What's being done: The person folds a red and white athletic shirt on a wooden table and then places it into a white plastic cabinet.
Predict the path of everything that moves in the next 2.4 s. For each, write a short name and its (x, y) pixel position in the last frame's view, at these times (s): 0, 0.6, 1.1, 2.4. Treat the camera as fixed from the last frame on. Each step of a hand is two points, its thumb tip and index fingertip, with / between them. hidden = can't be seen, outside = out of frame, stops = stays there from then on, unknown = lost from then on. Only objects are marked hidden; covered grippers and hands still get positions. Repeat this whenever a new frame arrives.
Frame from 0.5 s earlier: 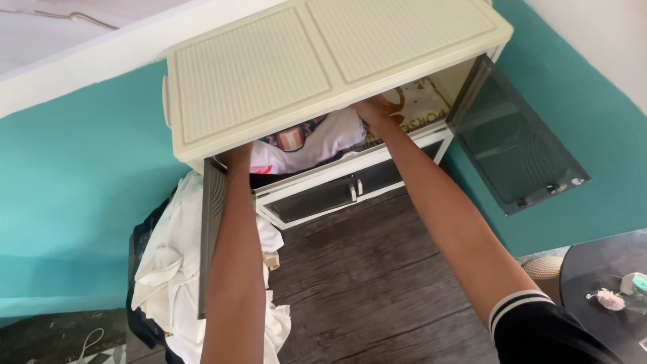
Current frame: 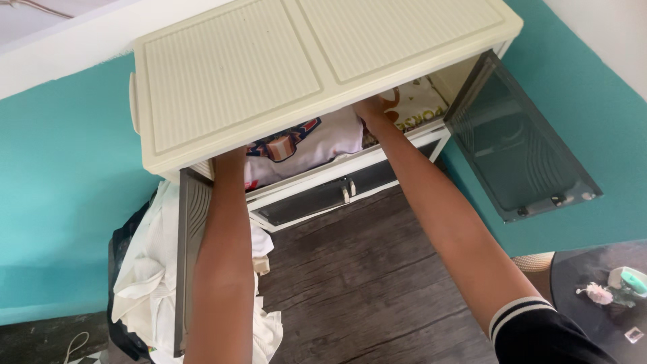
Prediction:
folded red and white athletic shirt: (298, 148) (295, 156) (292, 159) (286, 157)
left hand: (237, 115)/(229, 109) (237, 118)/(233, 112) (255, 137)/(248, 135) (294, 284)/(280, 264)
right hand: (345, 95)/(354, 86) (339, 95)/(343, 84) (301, 118)/(303, 107) (466, 261)/(457, 252)

